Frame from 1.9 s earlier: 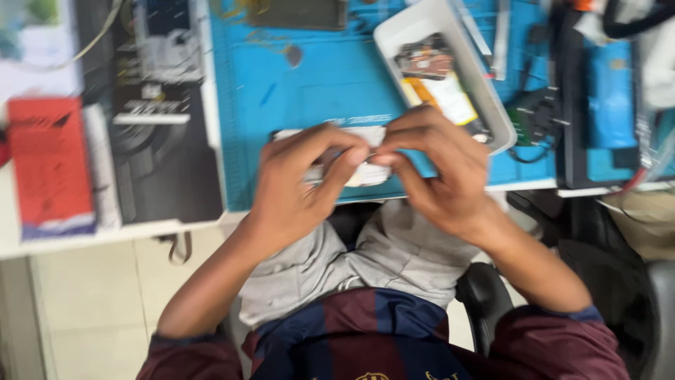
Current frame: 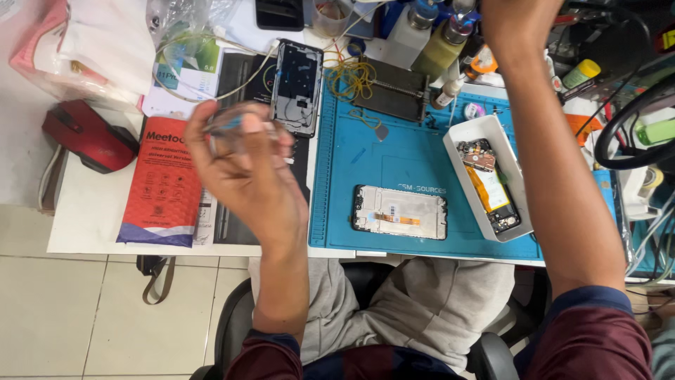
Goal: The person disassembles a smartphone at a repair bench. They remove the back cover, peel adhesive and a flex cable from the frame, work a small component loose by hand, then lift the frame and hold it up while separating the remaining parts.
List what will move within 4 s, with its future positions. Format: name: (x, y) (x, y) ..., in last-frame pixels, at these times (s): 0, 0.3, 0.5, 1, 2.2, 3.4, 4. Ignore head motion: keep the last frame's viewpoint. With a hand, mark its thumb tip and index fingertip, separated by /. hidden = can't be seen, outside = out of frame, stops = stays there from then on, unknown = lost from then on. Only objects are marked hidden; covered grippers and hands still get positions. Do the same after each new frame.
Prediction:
small clear plastic parts packet with label: (241, 132) (115, 171) (85, 177) (451, 177) (477, 190) (446, 164) (443, 160)
silver metal craft knife: (540, 150) (540, 150) (540, 150) (540, 150) (536, 252) (558, 117) hidden
left hand: (249, 122)/(218, 111) (120, 167)/(99, 161) (101, 173)/(77, 165) (464, 173)/(450, 164) (488, 192)/(480, 178) (453, 160)/(446, 149) (457, 165)/(416, 124)

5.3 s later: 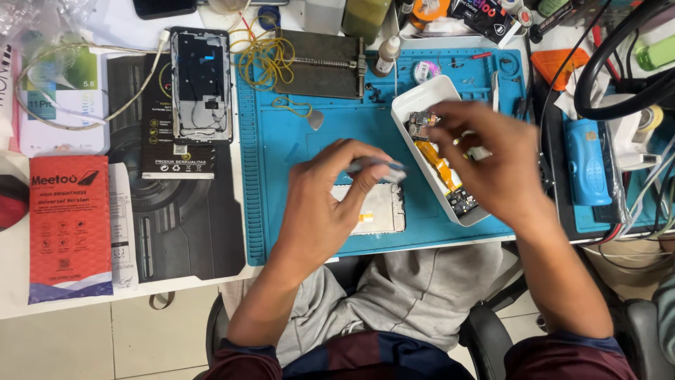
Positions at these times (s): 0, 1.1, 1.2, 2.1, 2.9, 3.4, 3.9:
small clear plastic parts packet with label: (377, 168) (334, 168) (332, 168) (344, 171) (349, 170) (350, 158) (353, 159)
left hand: (389, 169)/(382, 161) (342, 166)/(331, 158) (344, 169)/(328, 161) (351, 173)/(343, 166) (358, 173)/(349, 164) (353, 170)/(351, 136) (356, 167)/(360, 136)
right hand: (433, 132)/(435, 114) (362, 161)/(350, 154) (365, 165)/(351, 157) (384, 174)/(375, 163) (394, 168)/(375, 157) (365, 176)/(356, 160) (367, 153)/(372, 152)

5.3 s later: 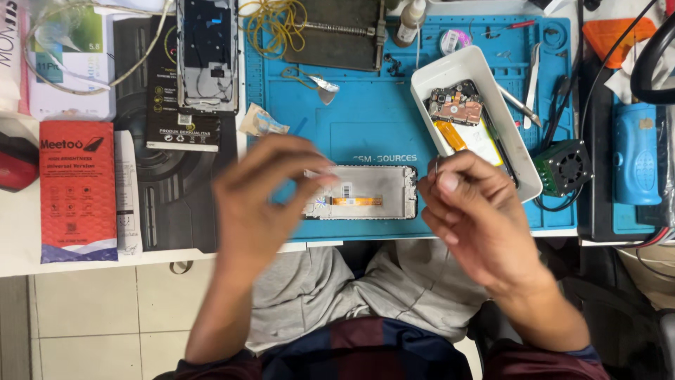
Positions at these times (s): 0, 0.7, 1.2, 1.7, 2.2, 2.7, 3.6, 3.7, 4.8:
tiny orange flex cable: (437, 169) (429, 202) (423, 240) (422, 239) (365, 203) (349, 206) (361, 213) (362, 212) (367, 213)
left hand: (331, 174)/(323, 157) (396, 226)/(385, 215) (401, 237)/(400, 218) (404, 235)/(401, 228) (361, 210)/(349, 199) (339, 220)/(329, 205) (358, 222)/(346, 212) (358, 222)/(347, 212) (361, 228)/(349, 211)
right hand: (446, 180)/(441, 184) (433, 214)/(430, 184) (422, 250)/(436, 251) (424, 260)/(457, 222) (382, 210)/(380, 199) (364, 214)/(360, 202) (368, 223)/(373, 208) (368, 223)/(373, 209) (376, 221)/(376, 208)

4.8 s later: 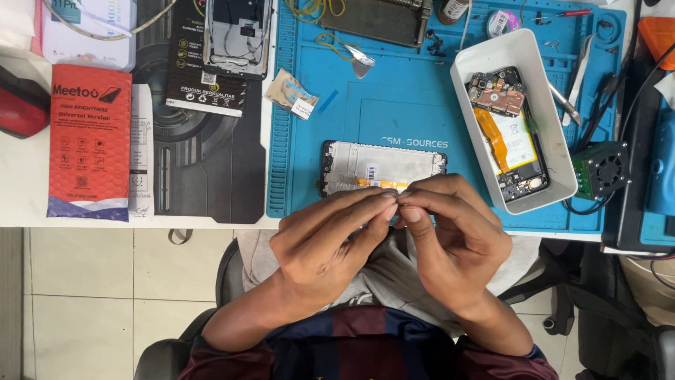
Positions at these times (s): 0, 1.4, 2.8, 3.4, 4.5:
left hand: (391, 212)/(382, 193) (400, 208)/(391, 194) (406, 206)/(394, 199) (404, 204)/(392, 195) (407, 203)/(398, 195)
right hand: (406, 206)/(407, 193) (416, 207)/(421, 196) stops

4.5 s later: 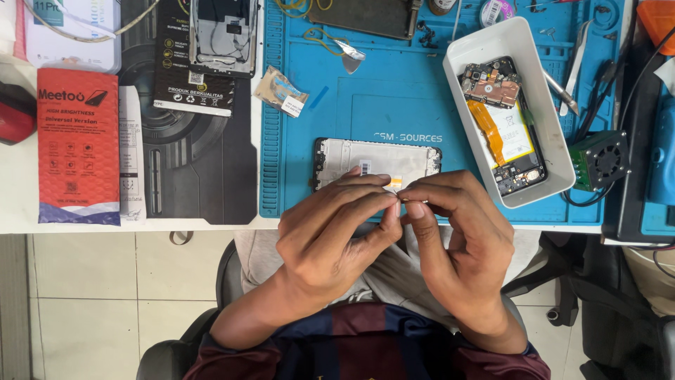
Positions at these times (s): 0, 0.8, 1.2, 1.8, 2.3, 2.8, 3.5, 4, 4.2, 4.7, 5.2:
tiny orange flex cable: (401, 198) (397, 197) (397, 196) (397, 186) (393, 181) (396, 196) (403, 232) (406, 233) stops
left hand: (399, 200)/(388, 192) (396, 195)/(385, 189) (395, 195)/(384, 190) (335, 181)/(325, 169) (303, 156)/(298, 139) (388, 199)/(382, 187) (398, 235)/(389, 219) unknown
right hand: (412, 201)/(410, 190) (407, 201)/(406, 190) (409, 200)/(407, 189) (414, 193)/(405, 183) (403, 188)/(394, 171) (402, 201)/(419, 186) (411, 219)/(419, 219) stops

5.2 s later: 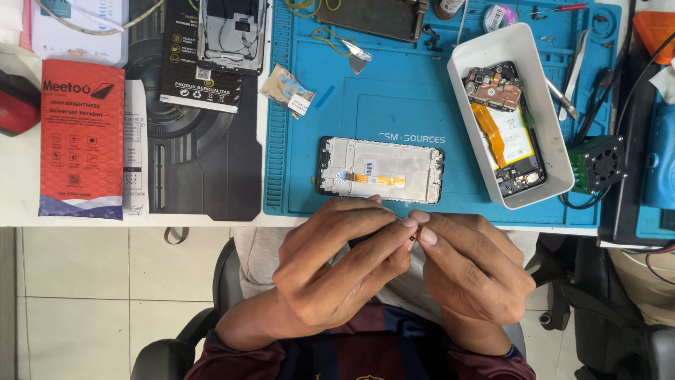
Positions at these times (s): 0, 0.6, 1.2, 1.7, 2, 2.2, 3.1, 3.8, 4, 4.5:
left hand: (410, 240)/(404, 220) (414, 240)/(406, 221) (410, 234)/(407, 218) (412, 236)/(407, 218) (412, 233)/(406, 217) (412, 234)/(406, 218) (411, 225)/(405, 206) (413, 239)/(414, 218) stops
right hand: (417, 222)/(427, 221) (421, 220)/(429, 220) (420, 222)/(427, 220) (422, 219)/(428, 219) (420, 221)/(426, 219) (421, 221)/(428, 219) (419, 211)/(441, 212) stops

